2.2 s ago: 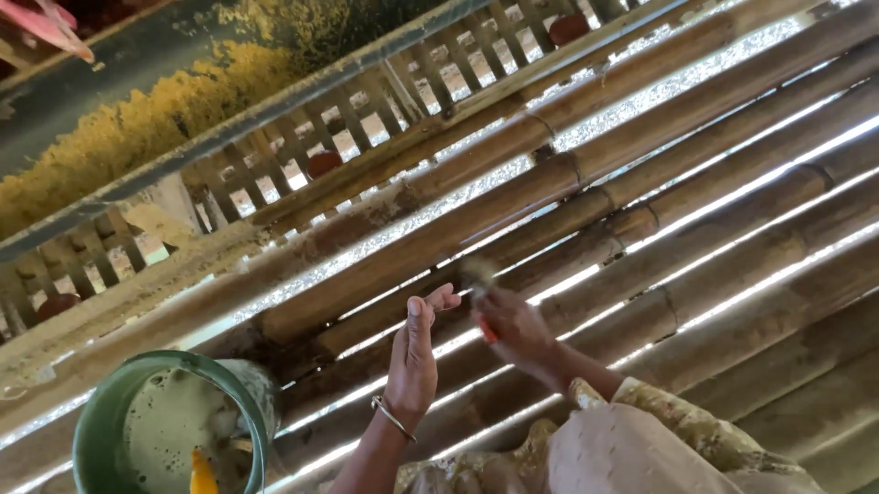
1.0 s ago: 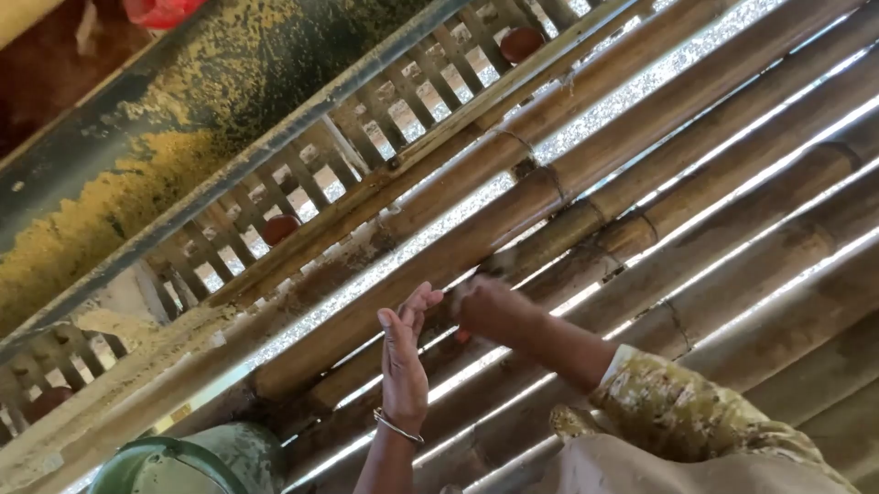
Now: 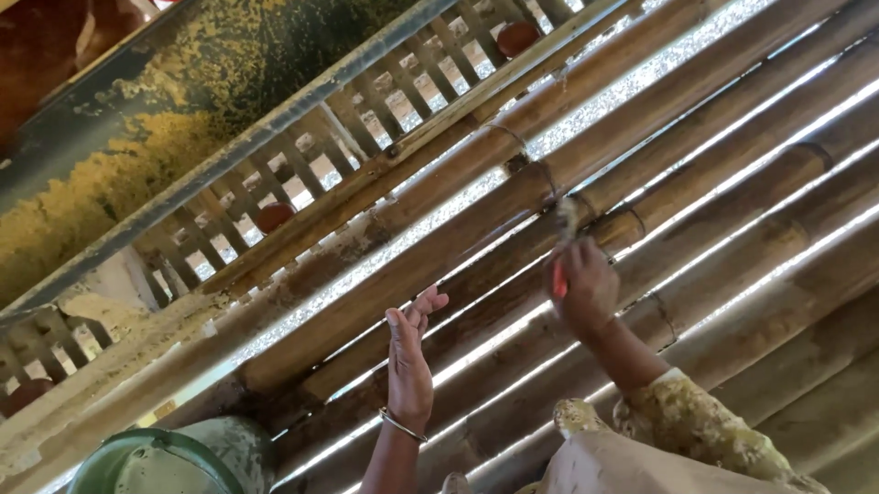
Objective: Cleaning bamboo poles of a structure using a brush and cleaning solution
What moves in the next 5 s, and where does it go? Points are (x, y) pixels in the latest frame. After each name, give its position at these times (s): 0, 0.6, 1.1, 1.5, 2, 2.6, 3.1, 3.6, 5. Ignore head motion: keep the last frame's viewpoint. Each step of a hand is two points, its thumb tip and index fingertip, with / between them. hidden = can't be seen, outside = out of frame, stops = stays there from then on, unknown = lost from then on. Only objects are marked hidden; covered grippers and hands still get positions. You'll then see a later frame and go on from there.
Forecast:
paintbrush with red-orange handle: (563, 248) (479, 329) (471, 317) (458, 296) (416, 339) (441, 342) (490, 310) (507, 279) (408, 375)
left hand: (389, 317)/(436, 287) (372, 326)/(419, 294) (351, 343)/(401, 307) (326, 353)/(382, 314) (308, 372)/(364, 322) (288, 394)/(350, 337) (300, 395)/(362, 342) (304, 395)/(363, 345) (286, 411)/(345, 358)
right hand: (554, 264)/(558, 259) (492, 335)/(490, 330) (483, 349)/(465, 338) (463, 312)/(465, 312) (419, 383)/(420, 359) (438, 372)/(429, 358) (477, 338)/(480, 335) (492, 294)/(496, 286) (414, 399)/(406, 395)

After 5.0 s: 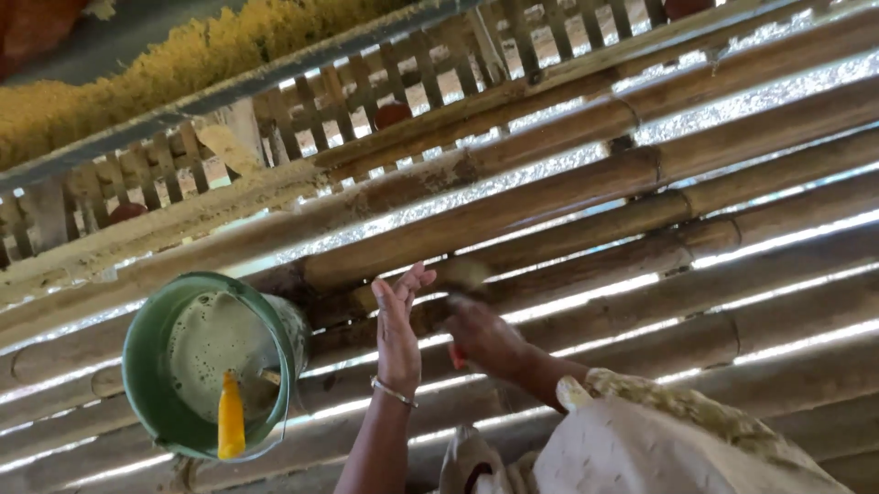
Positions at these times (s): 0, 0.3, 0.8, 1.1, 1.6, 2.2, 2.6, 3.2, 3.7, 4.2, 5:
paintbrush with red-orange handle: (460, 310) (502, 311) (551, 294) (503, 312) (568, 285) (492, 303) (528, 256) (435, 290) (443, 282) (463, 316) (474, 295)
left hand: (370, 288)/(422, 266) (368, 283)/(422, 260) (382, 291)/(431, 267) (391, 294)/(441, 271) (390, 295)/(437, 274) (381, 287)/(430, 269) (306, 275)/(381, 267) (274, 241)/(332, 244) (303, 243)/(351, 248) (318, 246)/(362, 251) (313, 243)/(359, 247)
right hand: (460, 334)/(454, 327) (495, 332)/(484, 320) (546, 308)/(542, 302) (500, 321)/(501, 325) (547, 294)/(558, 292) (489, 307)/(490, 304) (525, 250)/(536, 249) (433, 280)/(436, 282) (450, 275)/(450, 285) (461, 306)/(459, 313) (489, 281)/(494, 293)

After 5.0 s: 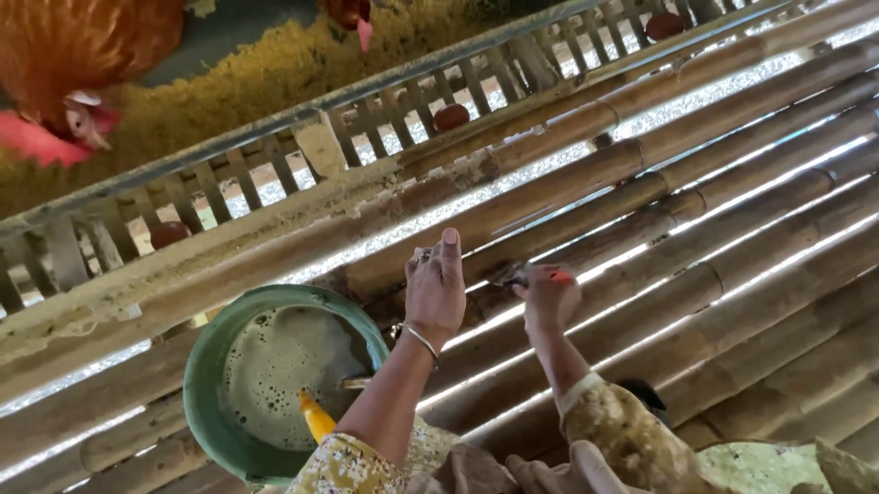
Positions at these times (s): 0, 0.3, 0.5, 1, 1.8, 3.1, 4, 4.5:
paintbrush with red-orange handle: (529, 276) (516, 281) (524, 282) (534, 279) (529, 297) (354, 387) (498, 304) (492, 297)
left hand: (453, 228)/(453, 237) (458, 229)/(455, 238) (448, 227)/(447, 235) (435, 226)/(434, 233) (426, 232)/(428, 236) (236, 298)/(293, 289) (406, 240)/(410, 255) (404, 240)/(412, 256)
right hand: (542, 260)/(547, 270) (543, 278)/(543, 281) (526, 286)/(522, 290) (501, 296)/(502, 297) (520, 291)/(522, 294) (350, 396)/(346, 395) (501, 305)/(504, 308) (504, 289)/(508, 291)

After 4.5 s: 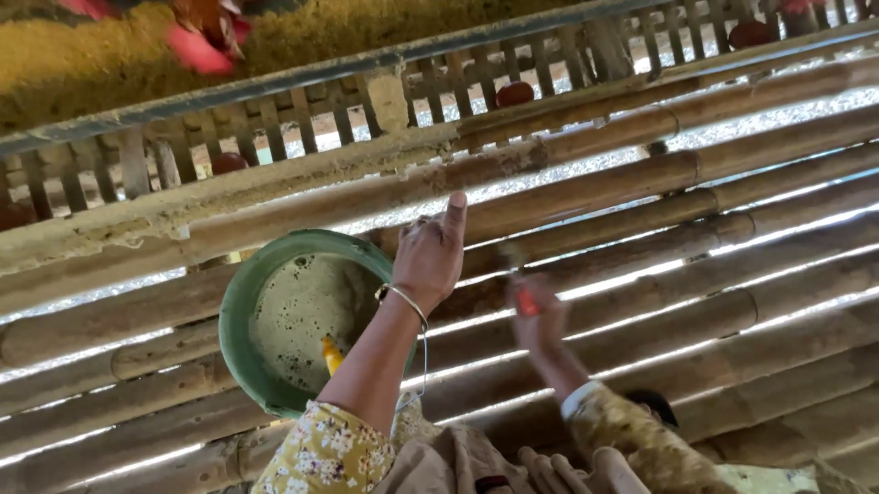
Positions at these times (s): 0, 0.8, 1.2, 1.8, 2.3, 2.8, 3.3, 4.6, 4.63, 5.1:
paintbrush with red-orange handle: (521, 281) (575, 270) (552, 276) (592, 252) (545, 269) (476, 303) (454, 277) (600, 272) (614, 262) (679, 237)
left hand: (458, 197)/(455, 222) (465, 196)/(458, 216) (466, 192)/(461, 214) (475, 198)/(460, 225) (469, 210)/(457, 228) (465, 205)/(454, 229) (439, 208)/(434, 232) (633, 213)/(616, 211) (637, 210)/(620, 207) (633, 196)/(617, 197)
right hand: (534, 275)/(538, 278) (541, 264)/(541, 268) (565, 268)/(560, 271) (590, 256)/(595, 264) (542, 274)/(532, 291) (480, 305)/(480, 313) (449, 282)/(443, 280) (587, 265)/(594, 259) (604, 258)/(610, 257) (666, 239)/(661, 248)

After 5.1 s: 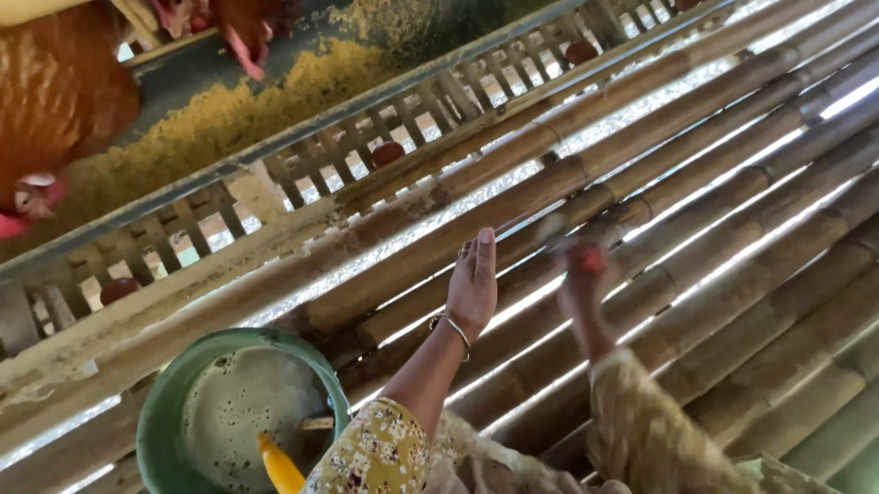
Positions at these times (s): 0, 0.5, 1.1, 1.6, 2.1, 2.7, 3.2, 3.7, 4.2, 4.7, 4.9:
paintbrush with red-orange handle: (574, 244) (569, 241) (523, 254) (442, 291) (382, 299) (399, 312) (378, 344) (419, 360) (465, 349) (486, 298) (393, 342)
green plastic bucket: (243, 423) (243, 423) (243, 423) (243, 423) (243, 423) (223, 445) (196, 468) (210, 454) (255, 425) (322, 385) (345, 378)
left hand: (483, 236)/(488, 232) (470, 231)/(473, 234) (395, 240)/(407, 244) (348, 304)/(363, 285) (345, 384)/(339, 326) (317, 407)/(311, 351) (292, 427)/(276, 374) (311, 410)/(273, 391) (353, 409)/(329, 377) (398, 394)/(399, 366) (416, 396)/(414, 364)
right hand: (564, 249)/(562, 257) (569, 250)/(575, 241) (514, 259)/(513, 255) (452, 287)/(445, 302) (396, 281)/(390, 279) (402, 321)/(397, 329) (392, 340)/(386, 323) (420, 338)/(429, 362) (472, 343)/(469, 360) (483, 303)/(484, 307) (384, 348)/(384, 345)

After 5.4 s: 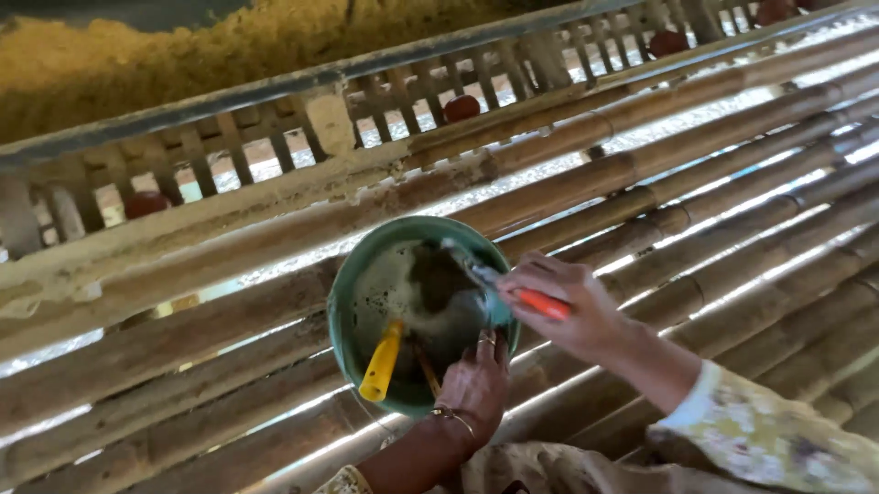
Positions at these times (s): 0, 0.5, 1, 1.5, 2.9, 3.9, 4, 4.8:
paintbrush with red-orange handle: (505, 284) (539, 327) (669, 255) (665, 267) (737, 237) (672, 288) (705, 272) (600, 320)
green plastic bucket: (423, 316) (431, 316) (413, 319) (395, 306) stops
left hand: (496, 362)/(499, 336) (500, 353)/(504, 347) (540, 347)/(510, 323) (673, 284)/(675, 267) (748, 265)/(747, 264) (702, 266)/(710, 265) (703, 266)/(713, 265) (650, 262)/(659, 257)
right hand: (502, 301)/(503, 292) (548, 357)/(547, 340) (661, 267)/(661, 255) (664, 288)/(660, 281) (728, 242)/(726, 251) (696, 294)/(680, 314) (725, 291)/(700, 301) (616, 320)/(618, 304)

